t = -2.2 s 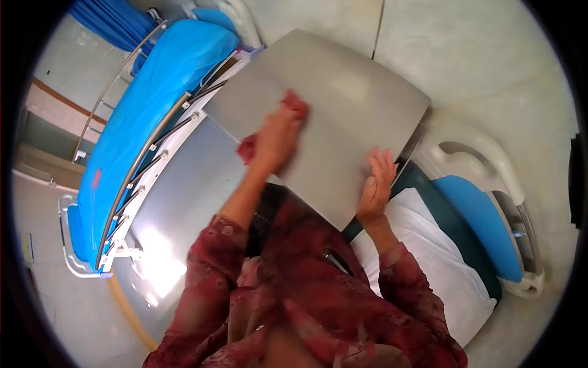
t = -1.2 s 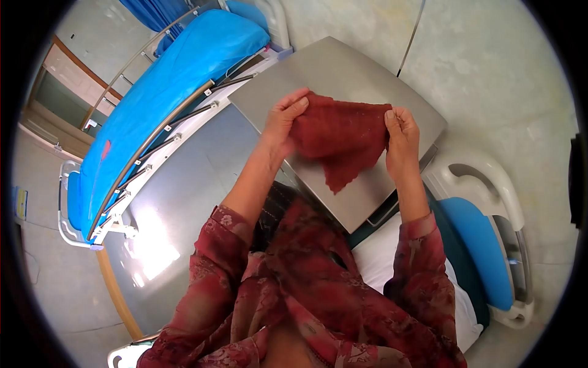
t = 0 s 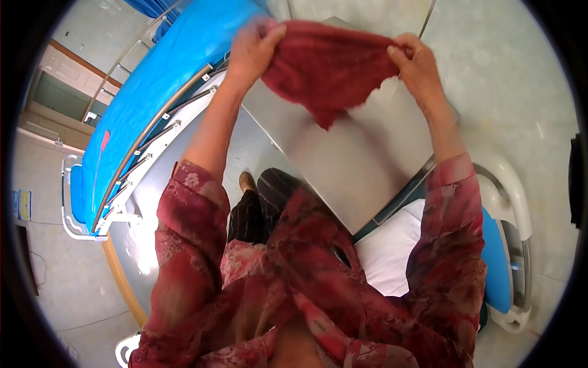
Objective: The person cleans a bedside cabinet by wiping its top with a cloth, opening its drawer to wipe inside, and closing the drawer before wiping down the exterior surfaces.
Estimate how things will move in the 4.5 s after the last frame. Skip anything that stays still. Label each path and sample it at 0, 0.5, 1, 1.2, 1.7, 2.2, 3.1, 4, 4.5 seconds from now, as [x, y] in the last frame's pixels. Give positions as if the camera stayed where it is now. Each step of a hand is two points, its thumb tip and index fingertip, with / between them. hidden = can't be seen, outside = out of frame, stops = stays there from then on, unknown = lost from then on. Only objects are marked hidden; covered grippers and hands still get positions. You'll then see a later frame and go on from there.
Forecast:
red cleaning cloth: [327, 66] [338, 115] [333, 120] [332, 117] [330, 119] [314, 98] [349, 59] [367, 118] [339, 39]
left hand: [283, 30]/[275, 34] [291, 166]/[305, 157] [298, 168]/[310, 160] [278, 164]/[287, 152] [221, 287]/[221, 287] [220, 291]/[221, 289] [223, 287]/[224, 286] [216, 278]/[218, 283] [215, 281]/[216, 285]
right hand: [388, 53]/[387, 49] [401, 154]/[394, 148] [384, 145]/[383, 124] [348, 129]/[354, 98] [342, 157]/[341, 121] [307, 93]/[313, 69] [346, 53]/[353, 37] [389, 120]/[392, 94] [332, 30]/[341, 17]

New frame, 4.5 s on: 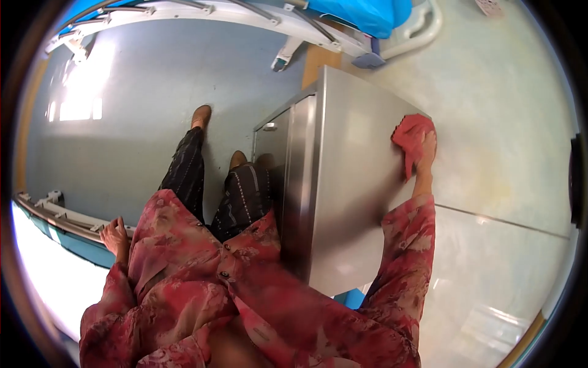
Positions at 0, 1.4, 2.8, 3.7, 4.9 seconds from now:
red cleaning cloth: [413, 138] [316, 123] [304, 144] [301, 209] [284, 198]
right hand: [421, 131]/[432, 129] [324, 137]/[346, 105] [320, 162]/[314, 134] [287, 210]/[282, 205] [275, 209]/[274, 205]

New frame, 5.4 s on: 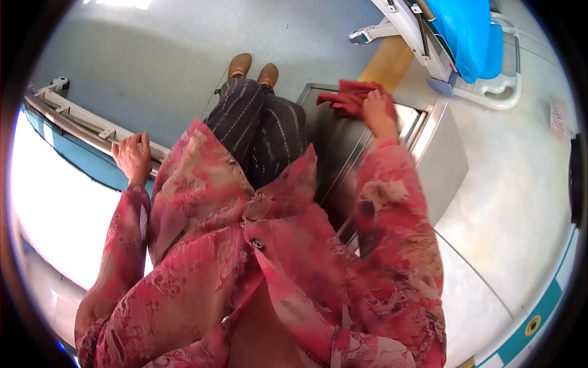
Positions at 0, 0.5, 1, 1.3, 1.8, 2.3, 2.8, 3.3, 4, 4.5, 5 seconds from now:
red cleaning cloth: [356, 99] [346, 168] [389, 211] [425, 209] [455, 144] [417, 221] stops
left hand: [145, 133]/[140, 137] [147, 135]/[141, 137] [320, 149]/[323, 139] [320, 176]/[324, 172] [329, 169]/[336, 162] [366, 143]/[385, 134] [344, 177]/[365, 168] [356, 167]/[366, 157] [364, 156]/[361, 152] stops
right hand: [367, 108]/[368, 102] [350, 201]/[353, 191] [424, 247]/[427, 234] [401, 248]/[414, 234] [450, 156]/[458, 148] [427, 200]/[438, 188] [381, 256]/[397, 244] [388, 250]/[402, 239] stops

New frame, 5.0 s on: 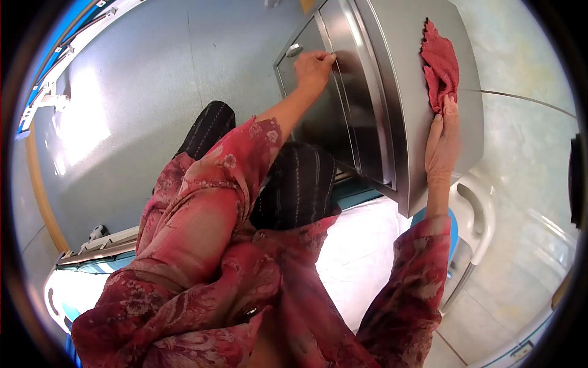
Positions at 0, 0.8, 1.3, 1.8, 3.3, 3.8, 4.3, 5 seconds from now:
red cleaning cloth: [440, 66] [440, 66] [440, 66] [432, 79] [380, 175] [428, 177] [458, 127] [425, 135]
left hand: [335, 57]/[330, 60] [338, 62]/[335, 60] [342, 71]/[339, 64] [382, 160]/[397, 147] [402, 182]/[397, 179] [428, 196]/[451, 189] [474, 138]/[479, 127] [432, 163]/[449, 148]
right hand: [442, 115]/[446, 96] [442, 115]/[447, 96] [444, 115]/[450, 99] [422, 134]/[429, 110] [445, 194]/[456, 185] [365, 235]/[381, 228] [372, 247]/[378, 239] [428, 207]/[426, 196]

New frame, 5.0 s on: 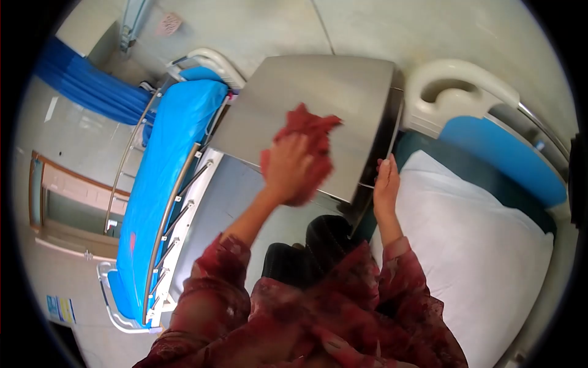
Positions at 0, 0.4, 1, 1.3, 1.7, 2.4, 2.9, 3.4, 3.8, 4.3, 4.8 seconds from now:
red cleaning cloth: [303, 150] [354, 121] [264, 88] [242, 117] [234, 155] [275, 188] [281, 186] [261, 219] [258, 227] stops
stainless steel cabinet drawer: [283, 178] [283, 178] [283, 178] [283, 178] [283, 178] [284, 181] [290, 184] [274, 188] [269, 194] [266, 196] [272, 199]
left hand: [310, 158]/[304, 137] [371, 118]/[373, 100] [257, 84]/[254, 78] [237, 110]/[232, 103] [233, 158]/[225, 149] [258, 175]/[263, 168] [267, 171]/[267, 168] [246, 206]/[248, 203] [244, 215]/[246, 210] [242, 210]/[244, 208] [244, 205]/[248, 208]
right hand: [386, 163]/[387, 157] [378, 155]/[380, 149] [375, 153]/[376, 149] [375, 154]/[377, 154] [378, 155]/[381, 159] [379, 156]/[384, 161] [379, 154]/[384, 159] [381, 152]/[386, 158] [382, 153]/[386, 159] [381, 154]/[387, 158] [371, 155]/[379, 157]

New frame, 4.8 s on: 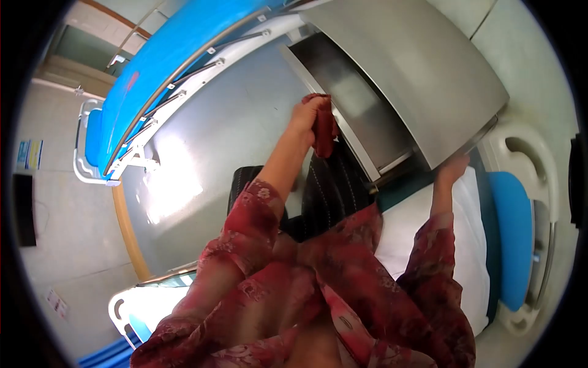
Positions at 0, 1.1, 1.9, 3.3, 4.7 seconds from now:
red cleaning cloth: [322, 123] [243, 142] [372, 175] [268, 78] [347, 84]
stainless steel cabinet drawer: [351, 109] [332, 115] stops
left hand: [327, 97]/[325, 101] [246, 132]/[250, 127] [348, 182]/[362, 172] [258, 71]/[260, 67] [271, 90]/[254, 67]
right hand: [456, 145]/[457, 151] [458, 146]/[460, 151] [460, 146]/[460, 153] [461, 148]/[460, 153] [341, 89]/[350, 74]

